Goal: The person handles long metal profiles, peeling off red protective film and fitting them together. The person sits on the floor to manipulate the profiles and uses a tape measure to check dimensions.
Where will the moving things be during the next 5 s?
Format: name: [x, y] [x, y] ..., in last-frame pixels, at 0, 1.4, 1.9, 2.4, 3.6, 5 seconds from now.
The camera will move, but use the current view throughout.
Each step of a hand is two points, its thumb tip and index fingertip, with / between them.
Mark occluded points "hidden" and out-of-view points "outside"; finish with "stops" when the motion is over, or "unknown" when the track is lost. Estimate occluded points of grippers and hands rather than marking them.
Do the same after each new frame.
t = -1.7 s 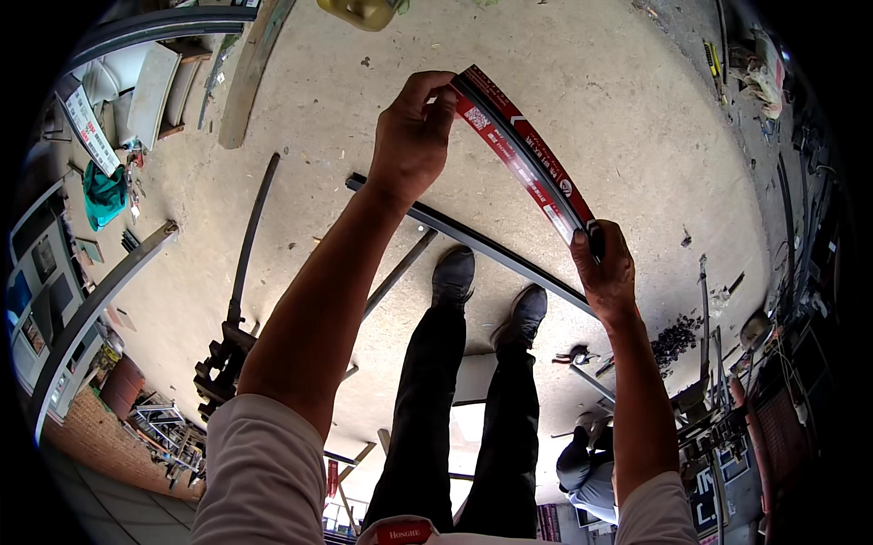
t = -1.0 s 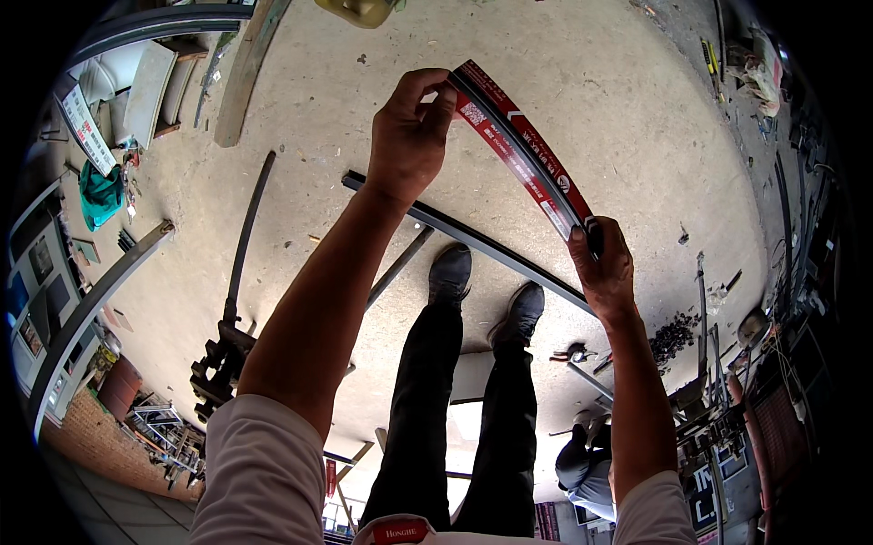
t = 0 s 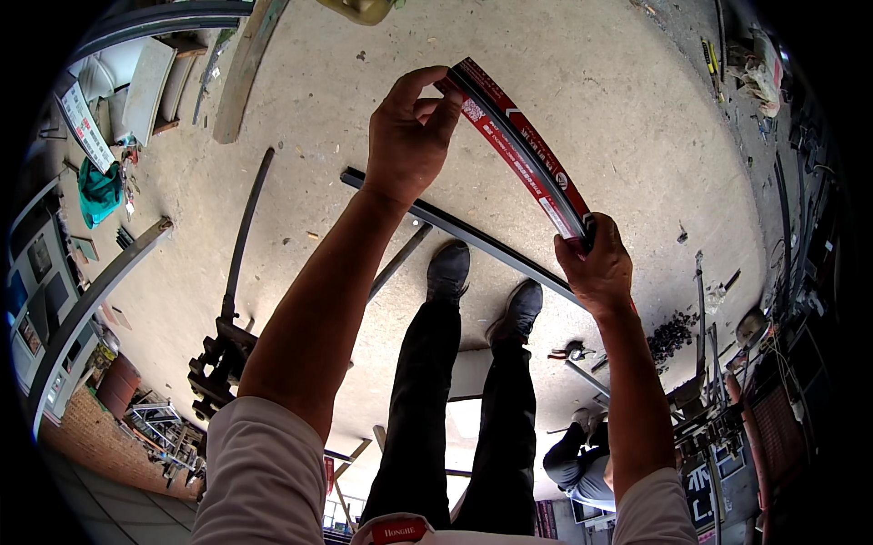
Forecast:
left hand: [458, 99]/[451, 73] [479, 109]/[439, 59] [511, 267]/[479, 228] [518, 368]/[504, 342] [527, 390]/[518, 367] [455, 431]/[451, 415]

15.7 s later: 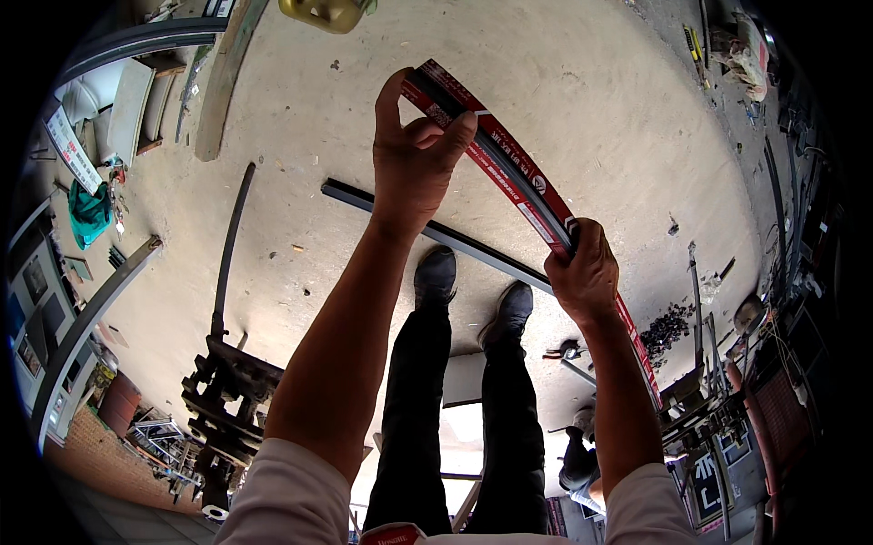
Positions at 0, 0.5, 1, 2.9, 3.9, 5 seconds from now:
pair of long metal profiles with red film: [532, 195] [536, 202] [544, 216] [578, 296] [585, 301] [514, 153]
left hand: [476, 118]/[416, 74] [481, 123]/[400, 74] [477, 125]/[387, 76] [498, 197]/[516, 183] [538, 262]/[557, 233] [438, 124]/[412, 93]
right hand: [561, 250]/[574, 228] [561, 248]/[575, 224] [560, 246]/[572, 223] [504, 448]/[522, 430] [536, 417]/[541, 413] [500, 127]/[516, 101]

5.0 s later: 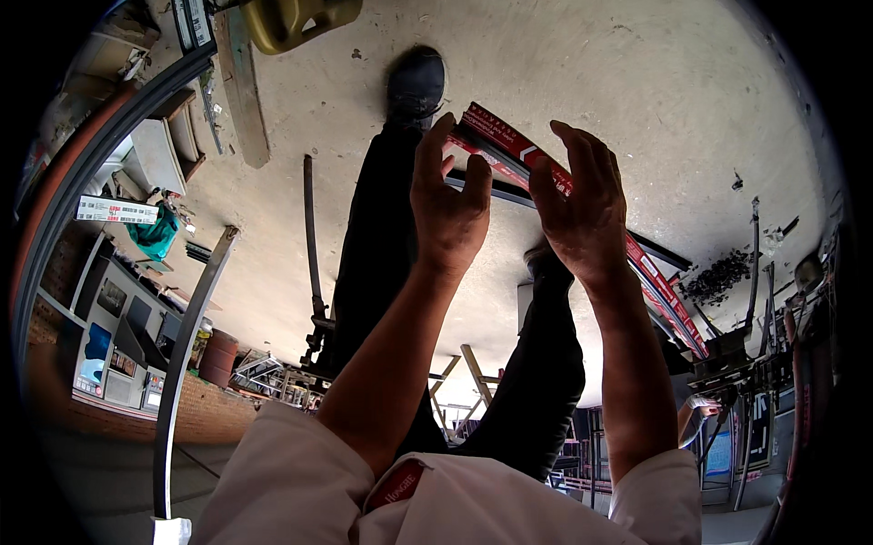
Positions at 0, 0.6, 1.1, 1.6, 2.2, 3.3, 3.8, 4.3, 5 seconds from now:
pair of long metal profiles with red film: [559, 181] [529, 153] [520, 149] [516, 146] [521, 146] [532, 150] [532, 151] [523, 152] [672, 276]
left hand: [482, 159]/[449, 119] [487, 167]/[459, 120] [483, 160]/[460, 120] [485, 161]/[460, 121] [487, 163]/[463, 123] [486, 166]/[461, 128] [485, 165]/[463, 127] [483, 165]/[460, 127] [400, 153]/[370, 131]
right hand: [543, 164]/[558, 128] [519, 168]/[529, 134] [511, 168]/[525, 136] [513, 168]/[526, 137] [514, 169]/[526, 141] [517, 170]/[526, 150] [517, 171]/[525, 151] [524, 176]/[533, 152] [558, 356]/[580, 343]

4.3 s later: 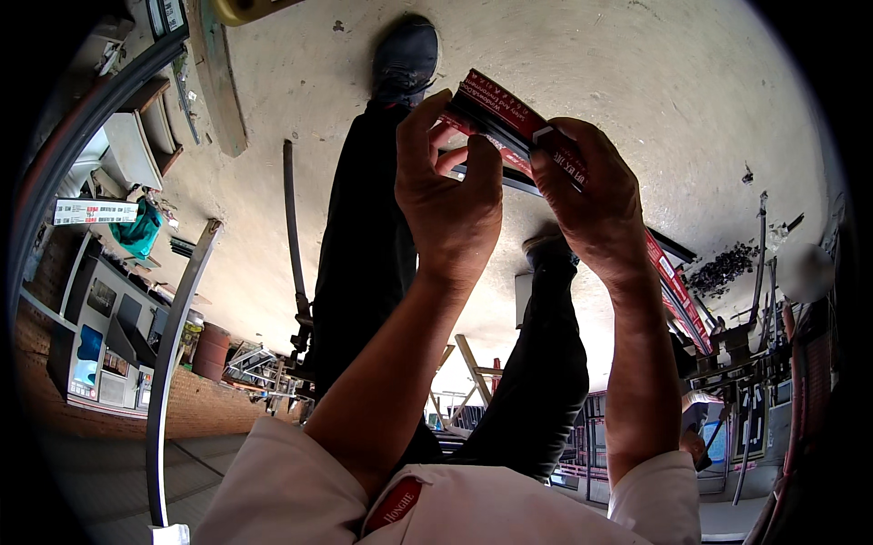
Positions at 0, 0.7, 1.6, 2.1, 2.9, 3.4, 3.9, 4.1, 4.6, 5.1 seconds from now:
pair of long metal profiles with red film: [524, 134] [680, 270] stops
small white-topped wooden stool: [522, 297] [522, 297] [522, 297] [522, 297] [522, 297] [522, 297] [522, 297] [462, 274] [443, 293] [466, 245]
left hand: [488, 143]/[460, 96] [385, 129]/[350, 105] [692, 492]/[691, 485] unknown
right hand: [537, 158]/[548, 129] [562, 357]/[586, 342] [545, 366]/[547, 357] [575, 368]/[571, 358] [571, 413]/[562, 393] [538, 449]/[530, 450] [589, 403]/[590, 402] [553, 337]/[563, 325] [514, 329]/[510, 318] [562, 285]/[558, 272]

